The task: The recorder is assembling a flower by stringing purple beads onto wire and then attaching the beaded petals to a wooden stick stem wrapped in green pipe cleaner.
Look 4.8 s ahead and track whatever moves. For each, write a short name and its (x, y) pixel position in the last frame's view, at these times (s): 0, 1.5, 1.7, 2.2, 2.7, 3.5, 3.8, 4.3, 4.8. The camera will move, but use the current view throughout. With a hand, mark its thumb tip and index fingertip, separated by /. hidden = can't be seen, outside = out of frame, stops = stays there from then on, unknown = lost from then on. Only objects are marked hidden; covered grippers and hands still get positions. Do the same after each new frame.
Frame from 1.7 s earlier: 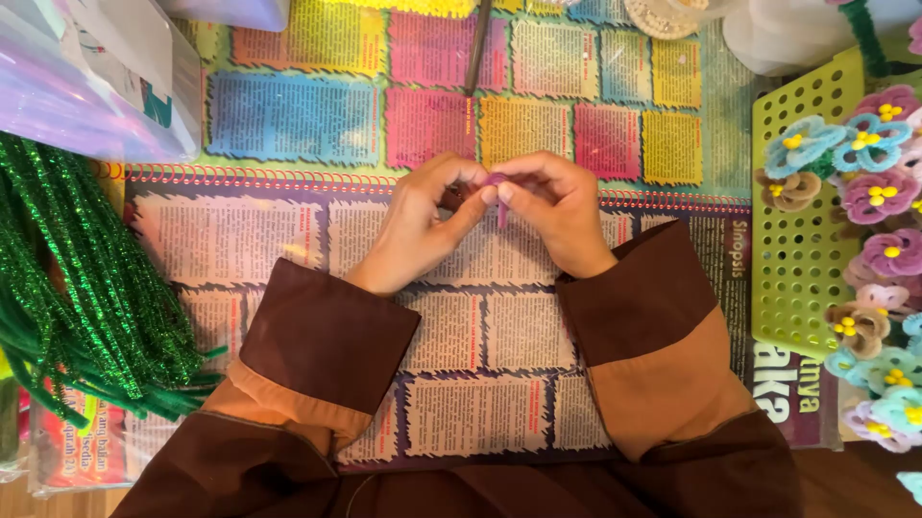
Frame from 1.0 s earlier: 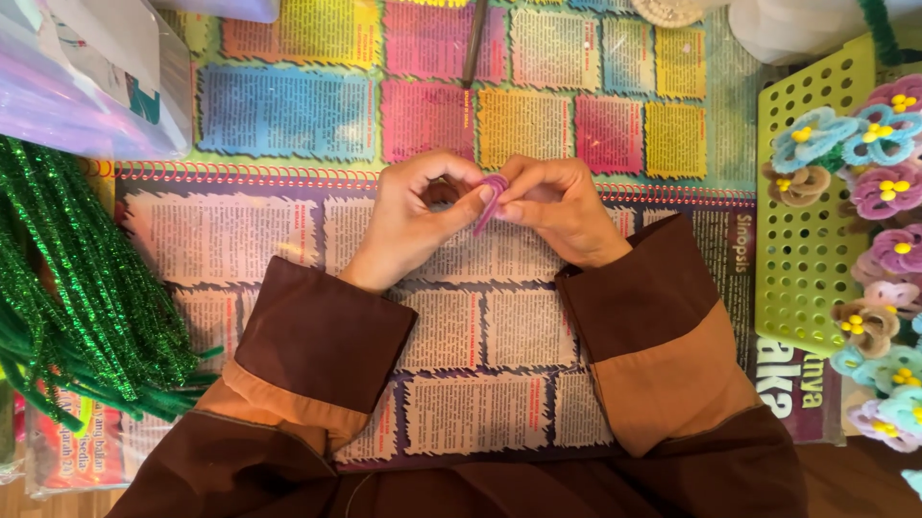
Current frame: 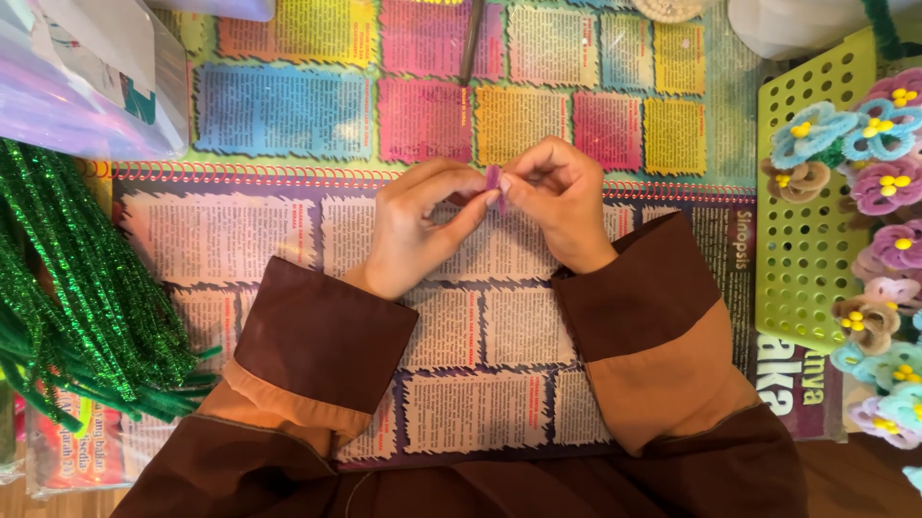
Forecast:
purple pipe cleaner flower: (494, 181) (486, 187) (484, 184) (480, 188) (477, 189) (476, 184) (470, 180) (462, 179) (465, 190)
left hand: (490, 196)/(486, 180) (480, 198)/(485, 178) (478, 192)/(482, 175) (475, 192)/(475, 181) (473, 195)/(475, 181) (471, 189)/(471, 180) (462, 184)/(462, 173) (451, 180)/(456, 168) (462, 191)/(468, 181)
right hand: (509, 179)/(517, 173) (493, 196)/(498, 188) (492, 196)/(503, 190) (498, 195)/(503, 177) (499, 188)/(511, 170) (494, 181)/(502, 173) (488, 176)/(496, 166) (473, 192)/(484, 178) (485, 194)/(482, 196)

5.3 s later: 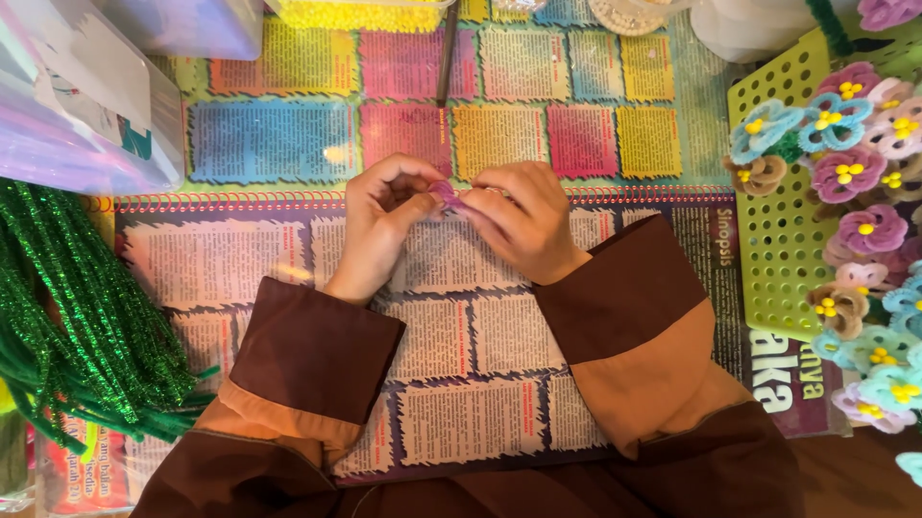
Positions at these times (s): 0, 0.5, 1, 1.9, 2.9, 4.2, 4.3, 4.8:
purple pipe cleaner flower: (445, 193) (446, 191) (456, 208) (451, 201) (451, 205) (444, 190) (444, 190) (455, 194)
left hand: (434, 196)/(438, 180) (443, 196)/(445, 180) (452, 203)/(454, 196) (450, 201)/(449, 187) (450, 205)/(454, 196) (442, 193)/(440, 177) stops
right hand: (462, 205)/(470, 195) (465, 204)/(472, 195) (475, 214)/(470, 218) (468, 204)/(476, 200) (474, 208)/(480, 208) (468, 196)/(475, 193) stops

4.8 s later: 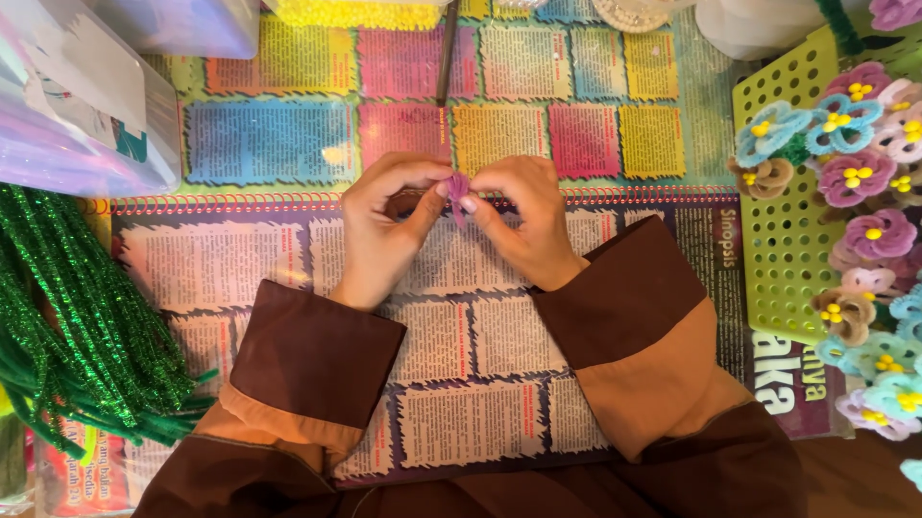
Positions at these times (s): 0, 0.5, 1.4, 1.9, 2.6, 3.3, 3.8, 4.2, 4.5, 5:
left hand: (445, 187)/(446, 170) (447, 195)/(447, 181) (468, 218)/(454, 201) (471, 220)/(468, 211) (466, 216)/(451, 198) (460, 213)/(459, 203) (470, 216)/(471, 181) (460, 205)/(462, 177) (462, 212)/(469, 188) (463, 206)/(445, 148)
right hand: (465, 202)/(476, 189) (465, 210)/(476, 199) (478, 211)/(495, 207) (485, 204)/(498, 203) (478, 206)/(491, 205) (484, 198)/(498, 197) (483, 197)/(499, 191) (474, 196)/(481, 189) (486, 193)/(475, 204) (474, 204)/(476, 199)

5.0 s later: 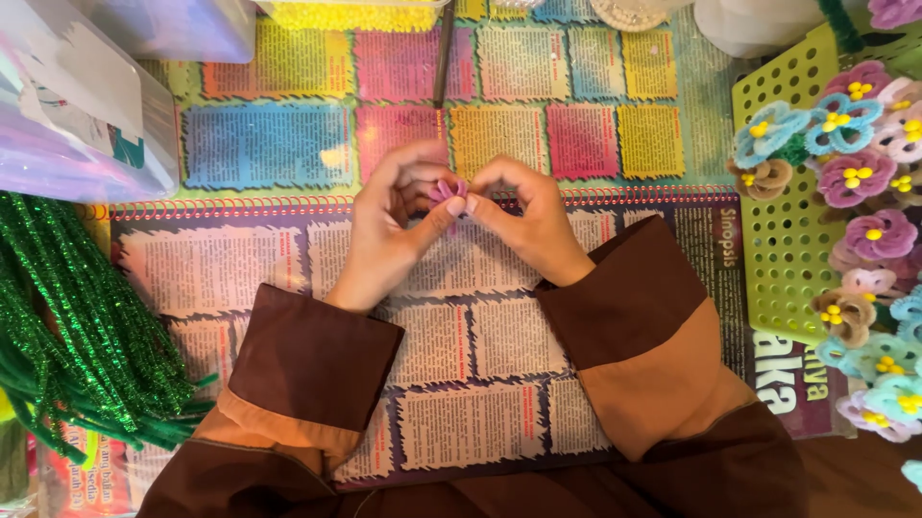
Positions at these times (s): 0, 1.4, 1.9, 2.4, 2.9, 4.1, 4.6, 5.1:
left hand: (459, 203)/(440, 145) (455, 202)/(395, 113) (447, 199)/(402, 120) (459, 211)/(422, 127) (447, 191)/(409, 120) (452, 206)/(435, 150) (457, 211)/(425, 132) (453, 205)/(423, 134)
right hand: (470, 201)/(472, 197) (478, 187)/(470, 197) (473, 195)/(473, 175) (475, 184)/(477, 188) (465, 198)/(464, 185) (467, 192)/(470, 189) (469, 191)/(469, 195) (469, 188)/(465, 198)

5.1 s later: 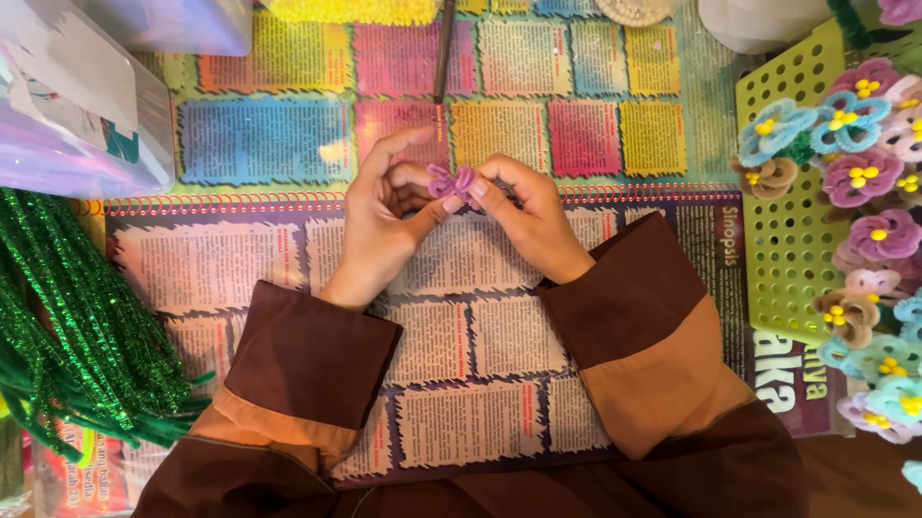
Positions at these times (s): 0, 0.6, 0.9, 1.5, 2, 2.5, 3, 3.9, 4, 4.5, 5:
purple pipe cleaner flower: (454, 184) (458, 186) (458, 186) (454, 194) (447, 187) (450, 206) (445, 202) (452, 189) (453, 192) (455, 185) (458, 199)
left hand: (458, 202)/(428, 130) (456, 202)/(431, 130) (458, 196)/(421, 123) (455, 207)/(444, 151) (452, 198)/(449, 182) (452, 207)/(453, 206) (451, 204)/(457, 187) (451, 202)/(438, 151) (454, 205)/(439, 152) (456, 203)/(436, 139) (456, 208)/(435, 143)
right hand: (473, 185)/(469, 195) (479, 185)/(475, 197) (472, 195)/(475, 195) (472, 199)/(475, 198) (470, 206)/(472, 193) (475, 210)/(475, 200) (474, 209)/(467, 201) (467, 201)/(474, 192) (468, 198)/(473, 194) (477, 188)/(464, 194) (474, 198)/(471, 208)

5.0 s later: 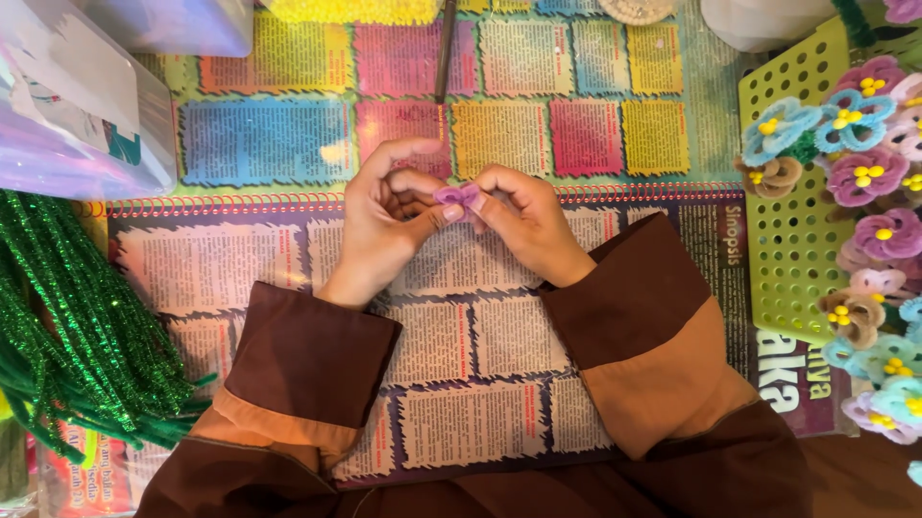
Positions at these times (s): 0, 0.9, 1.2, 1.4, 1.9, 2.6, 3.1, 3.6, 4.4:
purple pipe cleaner flower: (458, 199) (456, 181) (461, 185) (456, 183) (454, 201) (460, 233) (460, 225) (451, 208) (445, 190)
left hand: (457, 208)/(435, 142) (453, 200)/(428, 127) (465, 207)/(441, 136) (459, 204)/(457, 167) (450, 202)/(448, 187) (459, 232)/(464, 224) (458, 221)/(464, 211) (456, 209)/(453, 196) (450, 196)/(446, 182)
right hand: (474, 197)/(471, 207) (471, 192)/(475, 182) (478, 192)/(482, 189) (473, 198)/(476, 187) (470, 203)/(471, 200) (471, 216)/(467, 198) (464, 208)/(465, 201) (468, 200)/(472, 203) (464, 199)/(467, 192)

